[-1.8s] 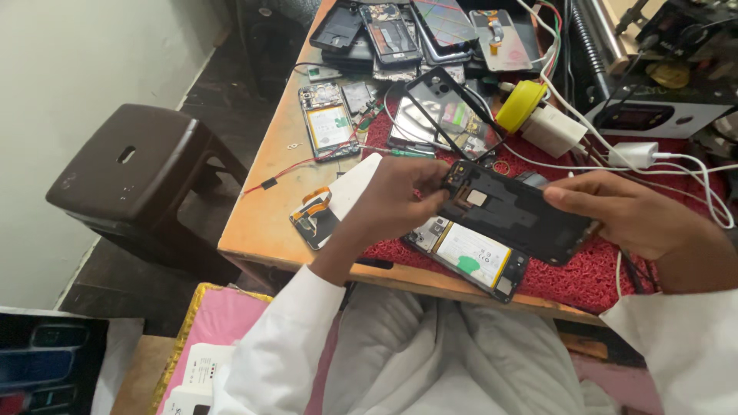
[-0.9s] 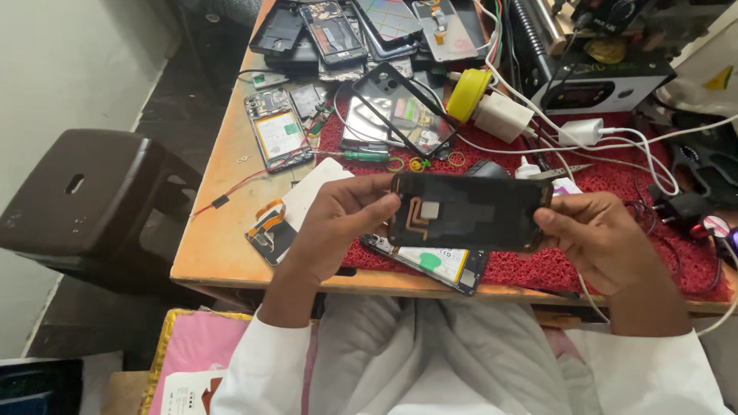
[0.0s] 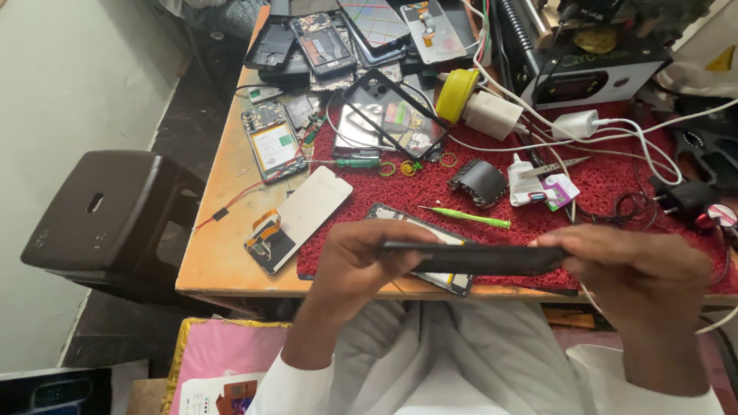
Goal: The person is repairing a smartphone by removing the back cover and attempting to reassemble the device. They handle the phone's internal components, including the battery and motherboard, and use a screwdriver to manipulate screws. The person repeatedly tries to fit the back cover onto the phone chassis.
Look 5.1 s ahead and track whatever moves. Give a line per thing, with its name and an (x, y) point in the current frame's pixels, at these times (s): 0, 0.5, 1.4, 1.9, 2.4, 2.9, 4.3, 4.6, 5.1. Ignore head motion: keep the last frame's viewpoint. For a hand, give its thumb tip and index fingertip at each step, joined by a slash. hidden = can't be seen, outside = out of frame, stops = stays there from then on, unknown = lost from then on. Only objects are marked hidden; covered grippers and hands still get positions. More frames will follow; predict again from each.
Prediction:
black phone back cover: (473, 258) (480, 306) (466, 283) (441, 245) (452, 242) (425, 187) (432, 193) (434, 198) (428, 193)
left hand: (418, 256)/(428, 240) (434, 356)/(443, 305) (417, 291)/(415, 271) (392, 229)/(396, 222) (392, 259)/(413, 234) (373, 251)/(385, 211) (392, 241)/(399, 204) (392, 243)/(399, 206) (389, 239)/(396, 200)
right hand: (563, 260)/(565, 242) (551, 328)/(558, 296) (552, 316)/(529, 271) (517, 282)/(509, 254) (523, 245)/(517, 223) (476, 213)/(475, 183) (415, 229)/(405, 210) (417, 230)/(409, 214) (418, 230)/(403, 212)

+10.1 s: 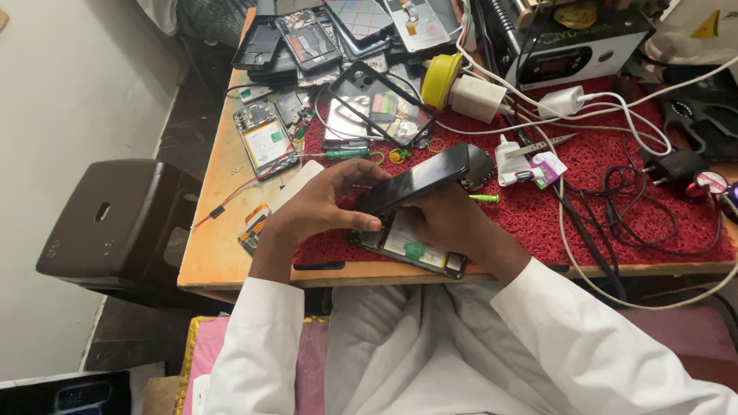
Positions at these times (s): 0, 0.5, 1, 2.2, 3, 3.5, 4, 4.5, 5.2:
black phone back cover: (413, 181) (414, 178) (418, 176) (433, 175) (423, 165) (394, 162) (403, 163) (409, 162) (422, 171)
open phone chassis with battery: (407, 244) (407, 244) (407, 244) (403, 239) (388, 231) (391, 214) (399, 224) (396, 223) (404, 236)
left hand: (378, 229)/(387, 178) (377, 224)/(385, 175) (377, 216)/(385, 173) (386, 196)/(389, 174) (377, 170)/(384, 182) (348, 223)/(323, 202) (364, 220)/(352, 192) (358, 210)/(352, 191) (352, 231)/(362, 220)
right hand: (409, 215)/(391, 203) (411, 213)/(387, 204) (407, 214)/(383, 204) (404, 275)/(405, 199) (391, 263)/(377, 198) (397, 247)/(382, 190) (397, 210)/(391, 201) (400, 201)/(399, 200) (409, 217)/(406, 212)

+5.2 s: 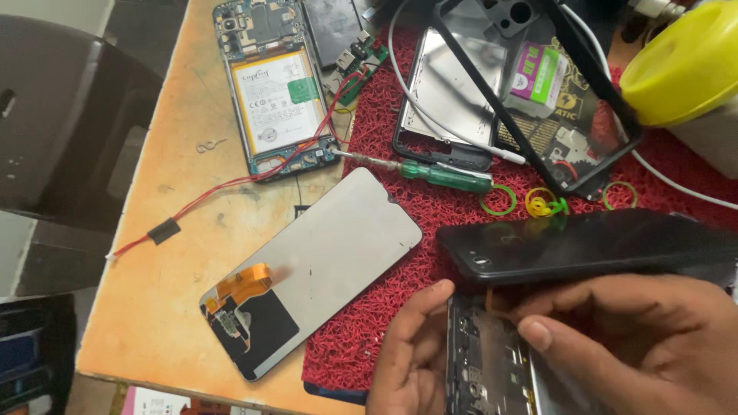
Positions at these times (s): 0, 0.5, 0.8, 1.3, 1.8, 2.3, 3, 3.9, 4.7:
black phone back cover: (586, 246) (582, 250) (584, 254) (589, 255) (597, 246) (598, 239) (596, 232) (583, 246) (580, 236)
open phone chassis with battery: (525, 375) (510, 371) (512, 373) (517, 375) (523, 376) (530, 374) (519, 365) (507, 374) (497, 376)
left hand: (433, 355)/(437, 290) (489, 372)/(426, 293) (481, 363)/(429, 306) (485, 361)/(437, 300) (490, 357)/(445, 293) (494, 352)/(448, 288) (482, 347)/(439, 285) (469, 347)/(428, 280) (474, 357)/(429, 284)
right hand: (536, 331)/(527, 310) (547, 321)/(527, 292) (534, 315)/(524, 292) (535, 331)/(525, 306) (532, 334)/(526, 302) (541, 321)/(541, 297) (552, 289)/(545, 272) (532, 306)/(523, 287) (534, 303)/(530, 286)

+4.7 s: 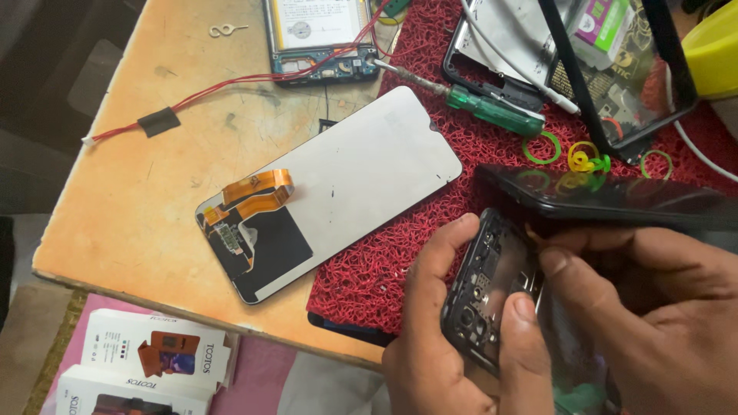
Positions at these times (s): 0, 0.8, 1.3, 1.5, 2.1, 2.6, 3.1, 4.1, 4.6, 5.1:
black phone back cover: (617, 199) (613, 196) (614, 201) (614, 220) (603, 223) (618, 223) (606, 251) (533, 337) (555, 361) (542, 365)
open phone chassis with battery: (542, 323) (519, 310) (514, 313) (522, 322) (531, 341) (530, 346) (523, 362) (470, 336) (496, 376) (488, 380)
left hand: (520, 301)/(467, 225) (529, 308)/(470, 236) (521, 315)/(461, 232) (496, 306)/(445, 223) (492, 298)/(453, 221) (492, 292)/(466, 214) (470, 285)/(466, 215) (398, 265)/(453, 207) (410, 311)/(464, 225) (404, 321)/(458, 235)
right hand: (554, 263)/(549, 247) (553, 283)/(552, 252) (543, 283)/(540, 254) (542, 300)/(536, 260) (599, 300)/(609, 172) (624, 287)/(588, 185) (611, 330)/(592, 191) (494, 399)/(550, 304) outside/(589, 316) outside/(579, 314)

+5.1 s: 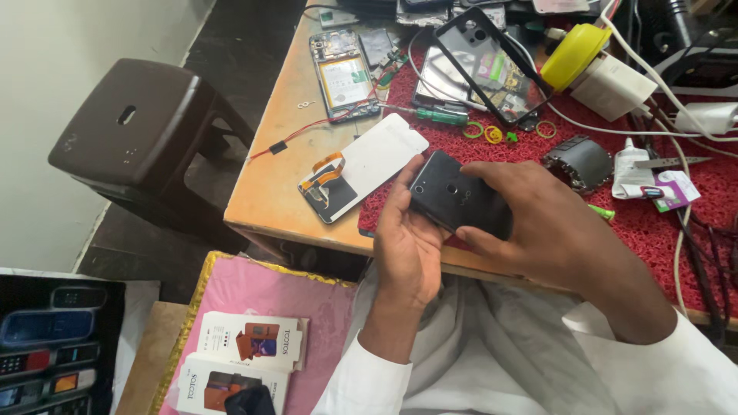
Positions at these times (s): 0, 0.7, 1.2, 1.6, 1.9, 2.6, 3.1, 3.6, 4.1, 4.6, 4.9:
black phone back cover: (467, 201) (468, 198) (463, 200) (476, 198) (498, 178) (499, 169) (507, 171) stops
open phone chassis with battery: (450, 225) (448, 222) (452, 220) (468, 219) (469, 216) (472, 215) (473, 214) (479, 223) stops
left hand: (400, 191)/(420, 157) (401, 188)/(422, 155) (399, 188)/(419, 155) (406, 186)/(418, 156) (421, 190)/(418, 158) (427, 188)/(418, 160) (425, 188)/(419, 159) (426, 198)/(417, 176) (416, 201)/(416, 178) (418, 191)/(421, 180) (416, 193)/(417, 181)
right hand: (465, 236)/(470, 166) (465, 232)/(467, 167) (462, 222)/(464, 172) (478, 196)/(463, 166) (505, 163)/(495, 147) (510, 153)/(502, 126) (533, 230)/(543, 192) (526, 285)/(532, 262) (542, 292)/(556, 257) (548, 280)/(553, 260) (547, 279)/(554, 262)

